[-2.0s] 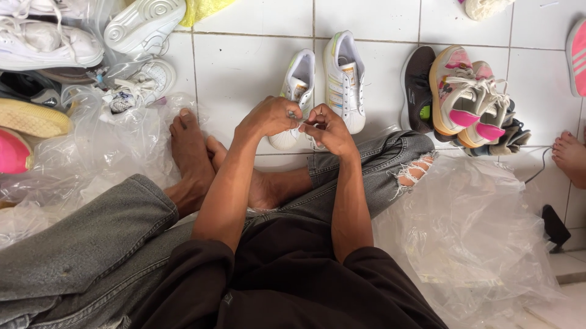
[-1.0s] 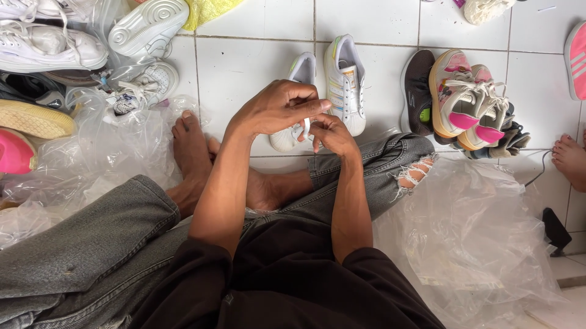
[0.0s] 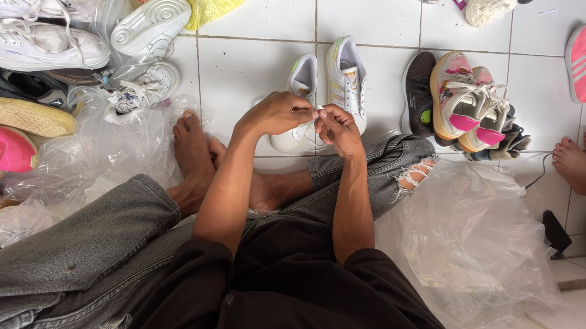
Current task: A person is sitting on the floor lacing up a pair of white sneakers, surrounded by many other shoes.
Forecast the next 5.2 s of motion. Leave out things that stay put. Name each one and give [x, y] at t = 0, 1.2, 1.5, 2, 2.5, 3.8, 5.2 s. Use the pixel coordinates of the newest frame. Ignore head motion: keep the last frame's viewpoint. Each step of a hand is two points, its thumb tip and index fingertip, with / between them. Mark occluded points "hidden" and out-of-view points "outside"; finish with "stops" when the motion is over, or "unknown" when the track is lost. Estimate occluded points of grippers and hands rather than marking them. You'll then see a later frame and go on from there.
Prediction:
white shoelace: [315, 113] [304, 108] [300, 116] [313, 133] [321, 124] [295, 119] [293, 115]
left hand: [315, 116]/[313, 118] [294, 99]/[287, 111] [296, 90]/[290, 108] [314, 129]/[304, 137] [315, 110]/[311, 116] [294, 100]/[284, 99] [289, 101]/[284, 100]
right hand: [321, 111]/[314, 113] [317, 110]/[315, 120] [314, 131]/[314, 135] [318, 119]/[321, 119] [338, 114]/[332, 120] [301, 118]/[298, 114] [297, 119]/[294, 117]

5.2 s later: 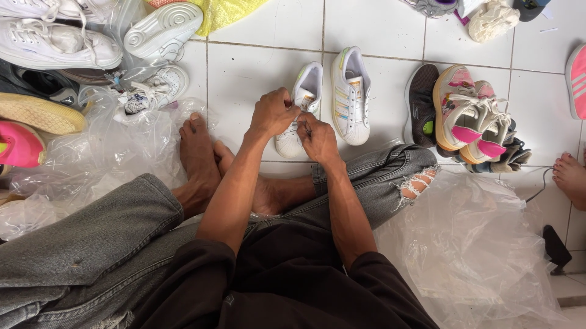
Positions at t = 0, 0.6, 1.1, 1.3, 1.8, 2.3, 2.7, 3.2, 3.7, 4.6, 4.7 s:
left hand: [295, 108]/[289, 107] [295, 108]/[289, 107] [295, 109]/[289, 107] [295, 109]/[289, 107] [289, 123]/[285, 125] [286, 121]/[284, 123] [284, 120]/[283, 126] [281, 120]/[279, 126] [291, 115]/[282, 118] [286, 122]/[281, 122] [286, 128]/[284, 128]
right hand: [301, 126]/[299, 123] [300, 125]/[296, 122] [300, 124]/[297, 120] [300, 125]/[295, 123] [298, 126]/[294, 122] [299, 126]/[295, 123] [301, 127]/[295, 123] [312, 128]/[307, 123] [311, 129]/[309, 124] [311, 143]/[310, 142] [310, 143]/[309, 142]

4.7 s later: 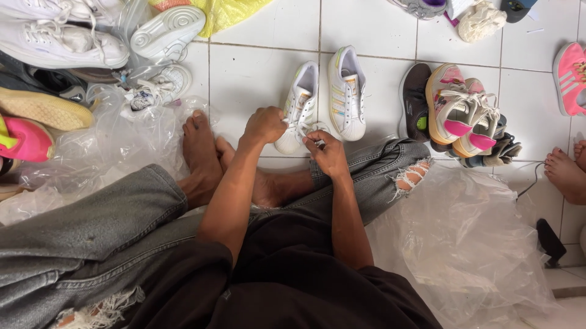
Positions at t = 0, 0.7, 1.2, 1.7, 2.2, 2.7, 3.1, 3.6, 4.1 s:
white sneaker with iridescent stripes: [297, 109] [297, 111] [288, 119] stops
white shoelace: [298, 127] [295, 128] [288, 132] stops

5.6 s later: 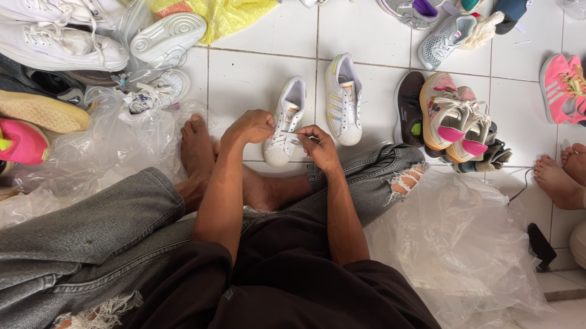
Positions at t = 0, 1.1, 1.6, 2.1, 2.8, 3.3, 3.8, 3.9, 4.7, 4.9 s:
left hand: [270, 132]/[269, 133] [267, 119]/[267, 126] [272, 134]/[270, 134] [269, 126]/[266, 126] [267, 111]/[267, 113] [270, 104]/[272, 104] [282, 106]/[284, 106] [276, 107]/[276, 108] [277, 127]/[270, 133] [275, 126]/[268, 133]
right hand: [301, 137]/[299, 135] [321, 128]/[324, 122] [320, 133]/[316, 124] [295, 147]/[291, 134] [297, 139]/[294, 130] [292, 140]/[291, 128] [296, 138]/[292, 129] stops

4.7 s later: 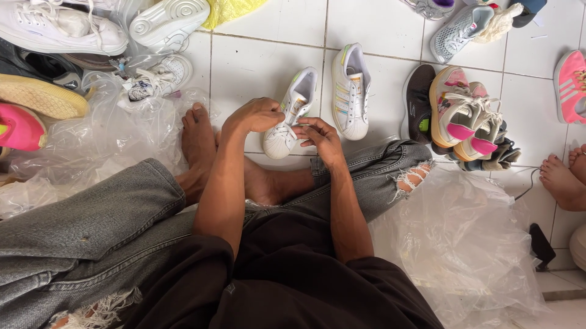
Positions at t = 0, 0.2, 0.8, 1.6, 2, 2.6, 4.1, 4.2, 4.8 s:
white sneaker with iridescent stripes: [291, 113] [290, 113] [290, 114] [290, 115] [290, 115] [290, 116] [297, 129] stops
white shoelace: [287, 126] [286, 126] [286, 129] [286, 131] [287, 131] [288, 134] [299, 136] [300, 133] [301, 139]
left hand: [282, 119]/[275, 124] [279, 118]/[273, 124] [285, 119]/[277, 126] [275, 132]/[273, 134] [272, 130]/[272, 133] [275, 132]/[272, 134] [301, 104]/[287, 111] [305, 99]/[290, 108] [324, 106]/[327, 111]
right hand: [304, 127]/[297, 120] [302, 128]/[296, 121] [301, 128]/[296, 123] [295, 137]/[299, 136] [299, 136]/[302, 135] [308, 118]/[312, 113] [311, 117]/[314, 103] [306, 122]/[307, 107] [298, 121]/[302, 114]

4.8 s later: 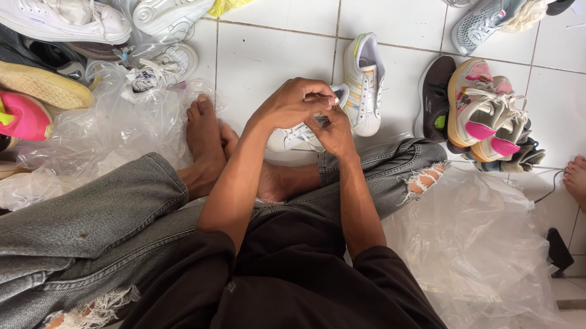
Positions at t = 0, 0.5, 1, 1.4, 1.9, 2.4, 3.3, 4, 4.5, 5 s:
white shoelace: [307, 134] [318, 131] [317, 132] [317, 128] [310, 127] [307, 120] [309, 114] [310, 102] [299, 92] [296, 101]
left hand: [331, 100]/[335, 106] [316, 91]/[324, 89] [307, 111]/[312, 111] [310, 117]/[306, 117] [311, 119]/[307, 120] [302, 112]/[299, 114] [299, 98]/[308, 92] [301, 102]/[299, 102] [274, 70]/[274, 73] [280, 79]/[278, 80]
right hand: [304, 115]/[309, 108] [316, 109]/[313, 113] [315, 110]/[317, 113] stops

